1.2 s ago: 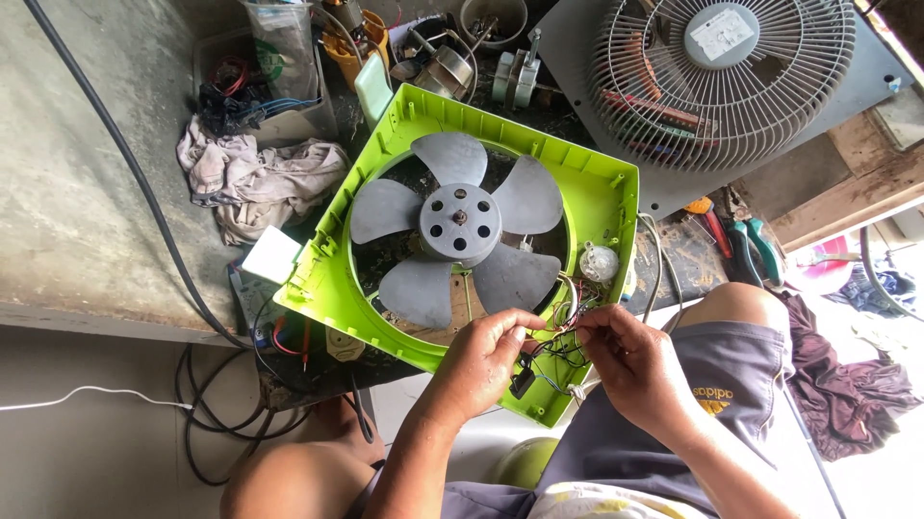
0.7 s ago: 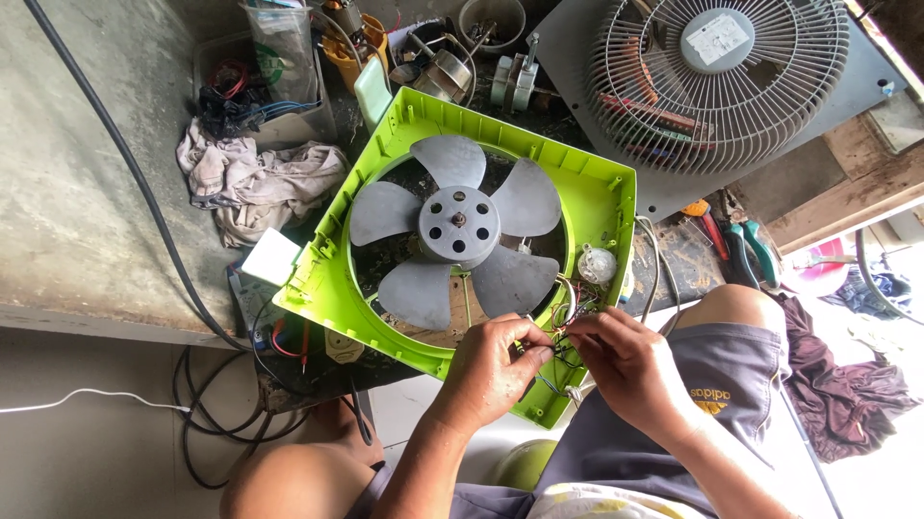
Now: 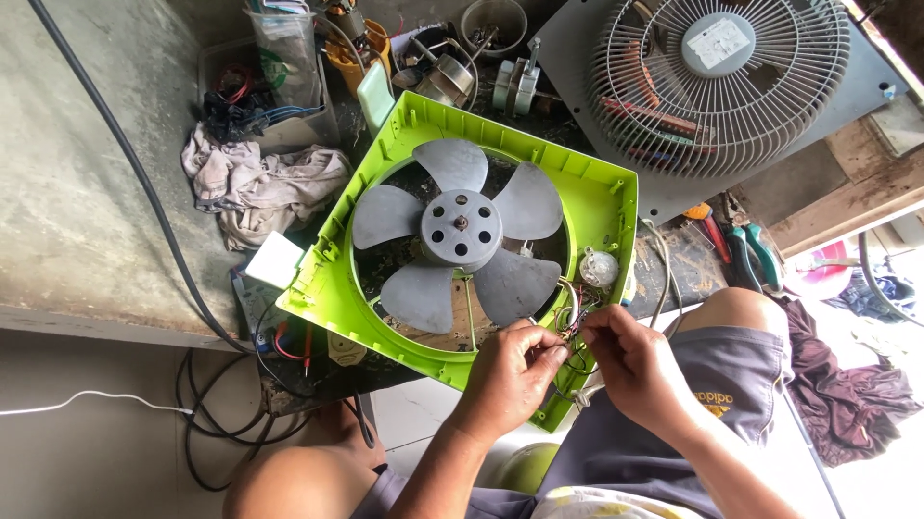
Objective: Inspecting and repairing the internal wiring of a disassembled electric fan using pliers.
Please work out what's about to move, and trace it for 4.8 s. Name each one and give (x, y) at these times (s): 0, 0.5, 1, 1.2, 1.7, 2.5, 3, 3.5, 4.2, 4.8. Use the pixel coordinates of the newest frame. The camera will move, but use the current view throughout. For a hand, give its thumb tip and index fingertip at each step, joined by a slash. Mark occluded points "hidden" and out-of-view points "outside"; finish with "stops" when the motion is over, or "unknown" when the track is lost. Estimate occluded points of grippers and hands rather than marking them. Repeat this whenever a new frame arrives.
bundle of thin fan wires with black capacitor: (569, 334) (567, 339) (559, 328) (560, 322) (583, 308) (589, 305) (580, 316) (576, 326) (584, 342) (586, 342)
light grey power cord: (667, 271) (668, 268) (724, 271) (728, 274) (725, 269) (733, 270) (726, 271) (717, 273) (711, 273) (710, 274)
left hand: (564, 349)/(559, 357) (550, 344)/(553, 350) (540, 315)/(549, 319) (543, 299)/(549, 300) (573, 267)/(577, 267) (582, 279)/(584, 275) (576, 289)/(581, 290) (579, 304)/(591, 304) (594, 339)/(596, 332) (595, 341)/(595, 338)
right hand: (588, 335)/(587, 337) (606, 309)/(600, 299) (620, 340)/(609, 327) (615, 342)/(605, 319) (633, 355)/(627, 348) (539, 390)/(543, 398) (527, 377)/(550, 386) (580, 384)/(584, 394) (610, 337)/(607, 338) (615, 343)/(609, 332)

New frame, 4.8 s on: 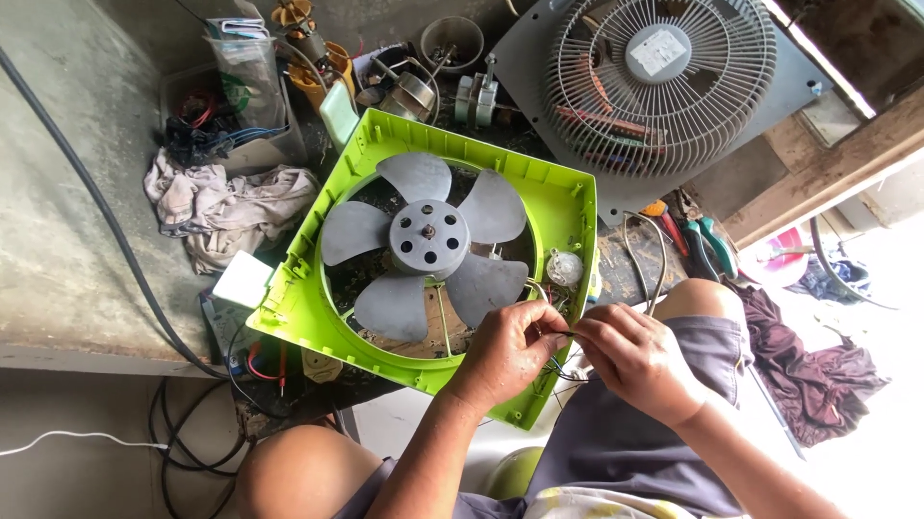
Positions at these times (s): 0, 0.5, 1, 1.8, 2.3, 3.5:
bundle of thin fan wires with black capacitor: (562, 343) (559, 344) (562, 344) (554, 336) (534, 333) (534, 329)
left hand: (564, 339)/(563, 335) (560, 336)/(566, 339) (564, 337)/(562, 335) (556, 336)/(555, 329) (544, 351)/(518, 290) (364, 346)/(299, 345)
right hand: (582, 338)/(575, 328) (576, 331)/(578, 356) (583, 341)/(578, 334) (602, 321)/(598, 324) (677, 297)/(679, 278) (652, 313)/(652, 290)

